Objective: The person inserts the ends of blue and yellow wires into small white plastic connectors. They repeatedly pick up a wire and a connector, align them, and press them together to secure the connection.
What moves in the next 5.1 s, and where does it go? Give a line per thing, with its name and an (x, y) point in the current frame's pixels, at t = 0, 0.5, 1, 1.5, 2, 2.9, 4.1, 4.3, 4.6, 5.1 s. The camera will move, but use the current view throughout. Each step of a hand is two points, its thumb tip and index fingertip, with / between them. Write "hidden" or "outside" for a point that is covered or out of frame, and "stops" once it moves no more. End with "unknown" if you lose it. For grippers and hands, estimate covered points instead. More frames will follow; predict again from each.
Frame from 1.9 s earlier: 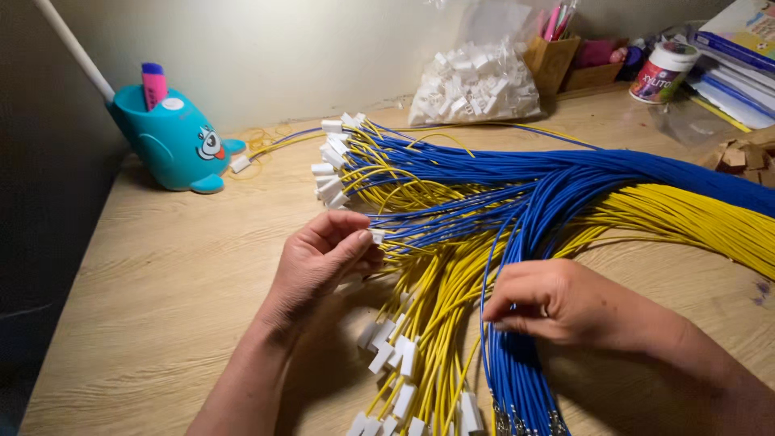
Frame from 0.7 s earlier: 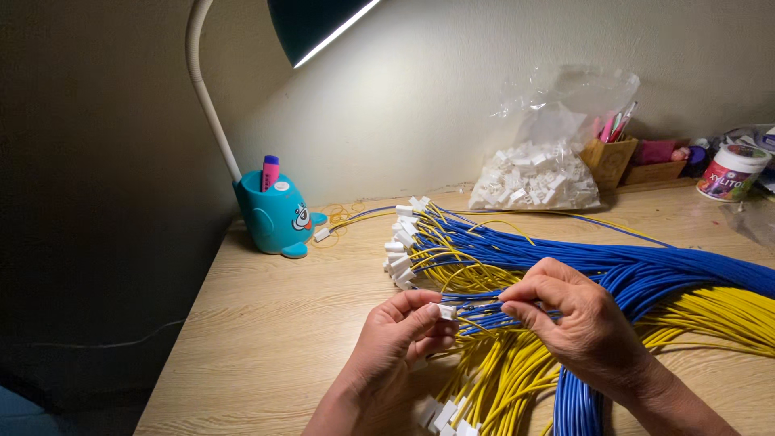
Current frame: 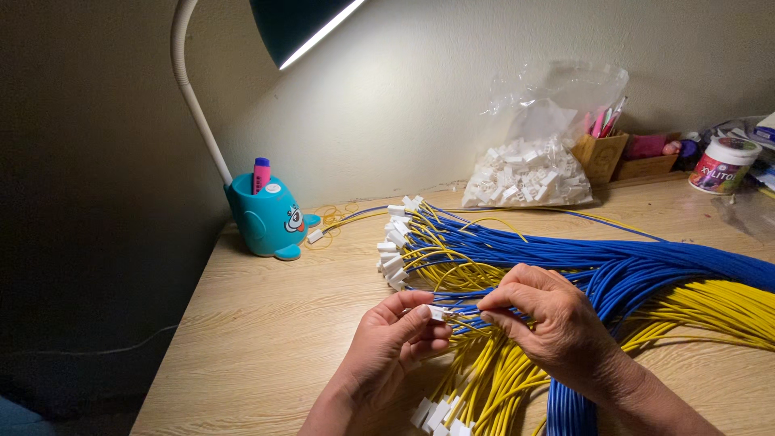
white connector with yellow wire: (437, 312) (441, 315) (435, 304) (396, 285) hidden hidden hidden hidden hidden hidden
blue wire with metal tip: (470, 311) (460, 313) (458, 299) (443, 294) hidden hidden hidden hidden hidden hidden
left hand: (430, 311)/(432, 300) (433, 313)/(437, 305) (427, 299)/(430, 290) (396, 289)/(397, 283) (450, 332)/(461, 326) (440, 307)/(440, 312) (447, 306)/(447, 303) (446, 306)/(447, 302) (438, 309)/(447, 307) (437, 308)/(447, 307)
right hand: (483, 315)/(482, 309) (469, 319)/(475, 319) (456, 331)/(450, 303) (458, 364)/(453, 367) (444, 365)/(454, 364) (475, 330)/(469, 327) unknown

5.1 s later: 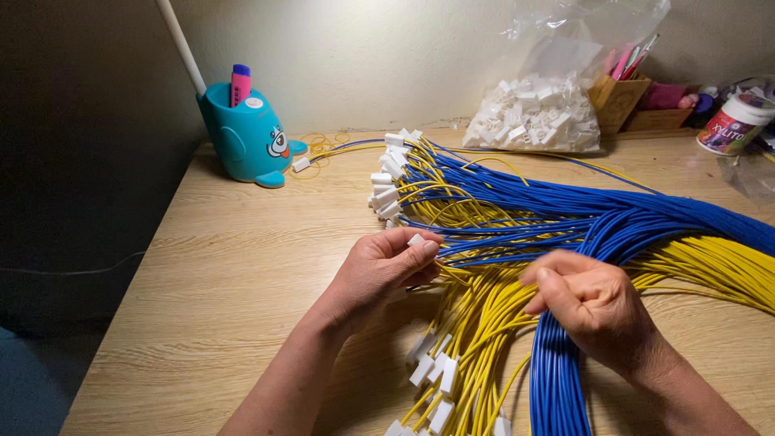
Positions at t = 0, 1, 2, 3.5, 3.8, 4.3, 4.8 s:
white connector with yellow wire: (417, 242) (412, 271) (417, 260) (413, 239) (420, 246) (424, 250) (435, 257)
left hand: (432, 245)/(442, 245) (437, 278)/(439, 280) (433, 265)/(445, 255) (417, 236)/(423, 227) (418, 238)/(423, 230) (424, 241)/(427, 236) (436, 253)/(436, 251)
right hand: (544, 276)/(532, 317) (463, 267)/(453, 257) (514, 307)/(507, 318) (477, 251)/(467, 249) (464, 253)/(465, 253) (461, 257)/(465, 256) (454, 262)/(455, 263)

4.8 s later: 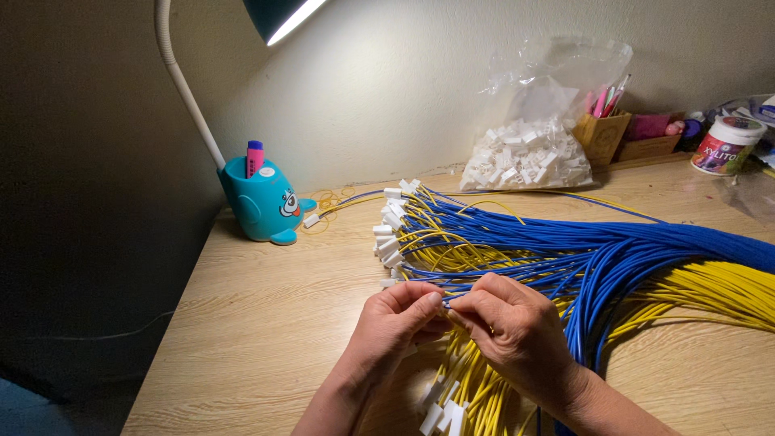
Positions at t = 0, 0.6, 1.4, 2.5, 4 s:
left hand: (438, 299)/(439, 296) (433, 297)/(437, 289) (383, 427)/(390, 408) (425, 357)/(402, 348) (413, 327)/(413, 316)
right hand: (453, 308)/(454, 309) (459, 325)/(452, 308) (587, 353)/(576, 342) (431, 280)/(435, 284) (488, 301)/(474, 292)

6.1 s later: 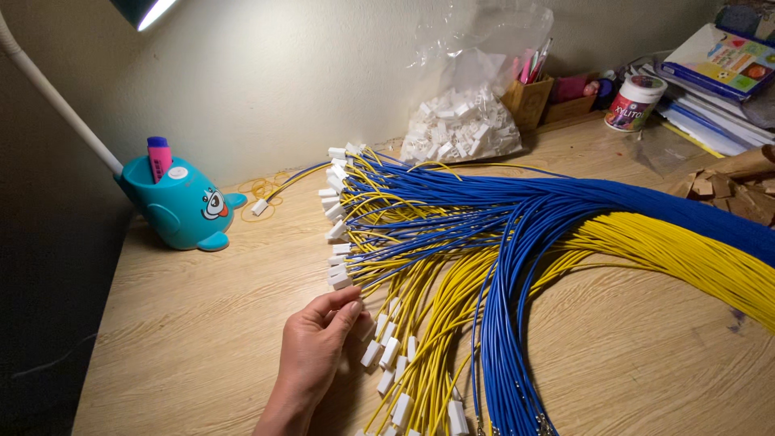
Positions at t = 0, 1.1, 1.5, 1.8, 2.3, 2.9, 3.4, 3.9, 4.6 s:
blue wire with metal tip: hidden hidden hidden hidden hidden (452, 324) (384, 280) stops
bundle of blue wires: (521, 248) (521, 248) (519, 241) (502, 248) stops

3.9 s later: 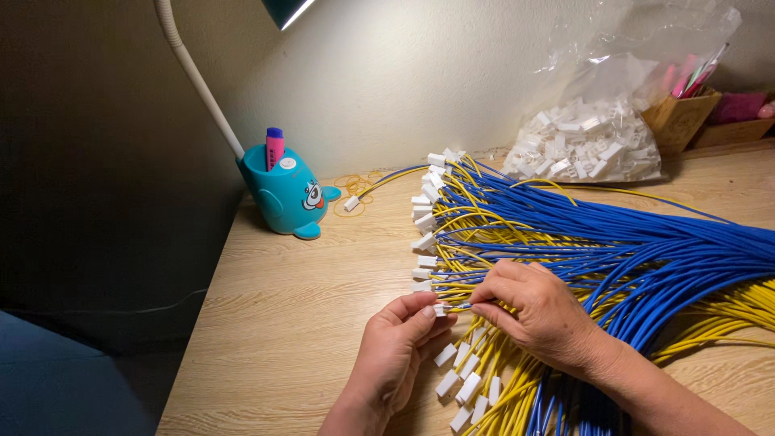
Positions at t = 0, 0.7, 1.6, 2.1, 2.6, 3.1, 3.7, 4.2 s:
white connector with yellow wire: (440, 310) (441, 310) (451, 311) (445, 301) (444, 293) stops
blue wire with metal tip: (465, 306) (466, 306) (466, 308) (463, 302) (468, 288) (468, 288) (468, 288) hidden
left hand: (435, 311)/(434, 300) (435, 312)/(435, 299) (454, 314)/(449, 301) (448, 299)/(436, 287) (432, 306)/(428, 287) (454, 322)/(434, 304) (445, 317)/(442, 298) (444, 320)/(442, 303)
right hand: (471, 306)/(476, 306) (473, 304)/(479, 304) (471, 308)/(478, 311) (458, 333)/(456, 328) (471, 325)/(483, 326) (483, 306)/(482, 303) (481, 307)/(484, 305) (594, 419)/(586, 416)

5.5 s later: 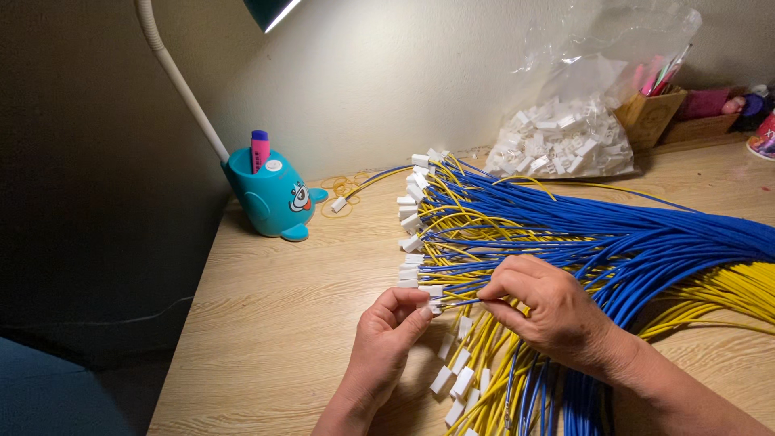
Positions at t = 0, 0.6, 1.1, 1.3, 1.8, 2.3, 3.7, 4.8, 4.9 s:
blue wire with metal tip: (469, 300) (474, 301) (465, 306) (464, 302) (465, 303) (464, 303) (464, 303) (461, 295) (453, 305)
right hand: (481, 304)/(487, 300) (491, 302)/(488, 301) (480, 310)/(473, 301) (475, 304)/(471, 299) (474, 305)/(471, 300) (474, 306)/(474, 303) (471, 305)/(475, 306) (477, 331)/(468, 328) (472, 323)/(459, 316)

